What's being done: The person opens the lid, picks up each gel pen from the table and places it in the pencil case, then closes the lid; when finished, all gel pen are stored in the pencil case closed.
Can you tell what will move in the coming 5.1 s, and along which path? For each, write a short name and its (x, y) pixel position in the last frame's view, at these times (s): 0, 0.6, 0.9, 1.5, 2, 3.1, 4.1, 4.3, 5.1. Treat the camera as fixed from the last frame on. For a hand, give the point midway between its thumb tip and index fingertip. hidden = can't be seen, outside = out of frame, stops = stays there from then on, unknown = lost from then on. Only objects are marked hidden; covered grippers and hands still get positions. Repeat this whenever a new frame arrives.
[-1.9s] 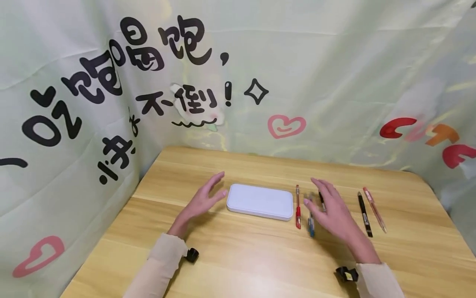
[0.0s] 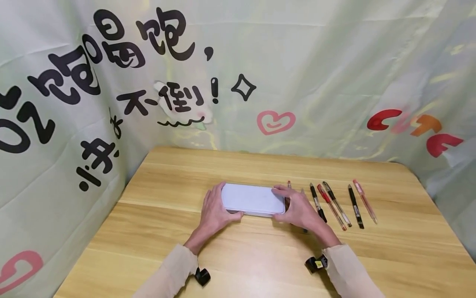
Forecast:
right hand: (277, 204) (277, 204) (278, 204) (288, 194) (286, 190) (290, 190) (368, 191) (371, 197) (369, 199)

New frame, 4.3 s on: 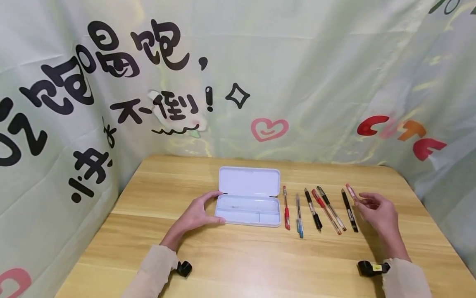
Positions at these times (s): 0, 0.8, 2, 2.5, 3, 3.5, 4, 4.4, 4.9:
pink gel pen: (357, 202) (354, 199) (282, 197) (255, 198) (240, 204) stops
right hand: (363, 200) (361, 202) (291, 202) (261, 201) (246, 206) (247, 206) (265, 199) (303, 192) (342, 191)

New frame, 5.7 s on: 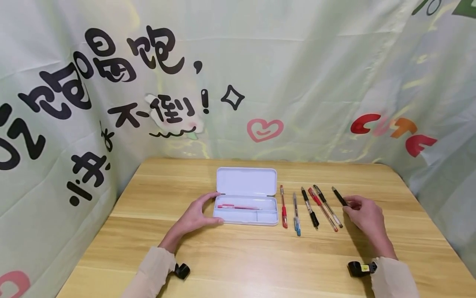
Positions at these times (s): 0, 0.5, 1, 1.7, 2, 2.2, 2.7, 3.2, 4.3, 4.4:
black pen with white label: (346, 205) (327, 193) (304, 193) (261, 192) (247, 197) (244, 200) stops
right hand: (350, 205) (334, 195) (308, 195) (265, 193) (254, 198) (249, 201) (248, 202) (273, 195) (332, 201) (332, 204)

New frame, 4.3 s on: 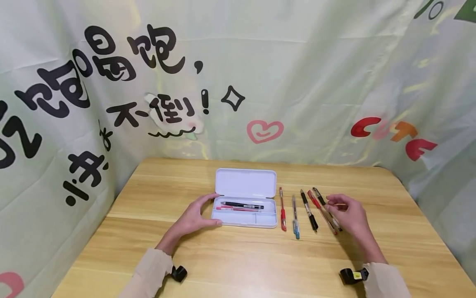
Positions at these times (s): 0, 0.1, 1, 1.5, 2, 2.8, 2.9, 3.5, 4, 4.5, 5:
clear gel pen with black grip: (327, 209) (327, 208) (320, 200) (293, 197) (264, 195) (243, 199) (243, 200) stops
right hand: (331, 203) (332, 207) (327, 204) (298, 200) (271, 197) (250, 201) (250, 201) (280, 199) (320, 201) (326, 210) (327, 208)

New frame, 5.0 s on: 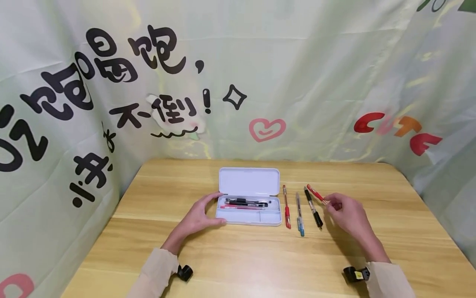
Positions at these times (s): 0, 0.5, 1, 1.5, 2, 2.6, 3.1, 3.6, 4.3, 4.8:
clear gel pen with red cap: (325, 202) (309, 198) (277, 192) (257, 196) (249, 200) stops
black and silver retractable pen: (313, 208) (313, 208) (313, 208) (313, 208) (313, 208) (313, 208) (313, 208) (314, 207) (296, 201) (264, 199)
right hand: (331, 205) (315, 200) (283, 194) (263, 197) (257, 199) (281, 198) (311, 200) (318, 210) (302, 203) (272, 203)

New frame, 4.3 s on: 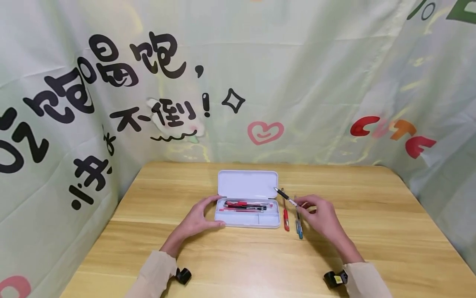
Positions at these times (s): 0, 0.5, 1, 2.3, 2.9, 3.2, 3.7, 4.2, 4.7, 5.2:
black and silver retractable pen: (294, 203) (262, 201) (243, 205) (241, 209) stops
clear gel pen with blue cap: (298, 219) (298, 219) (298, 219) hidden (298, 216) (302, 214) (303, 211) (284, 202) (261, 196) (246, 201)
right hand: (301, 205) (270, 205) (252, 208) (280, 205) (300, 210) (304, 216) (307, 213) (288, 204) (267, 200) (256, 201)

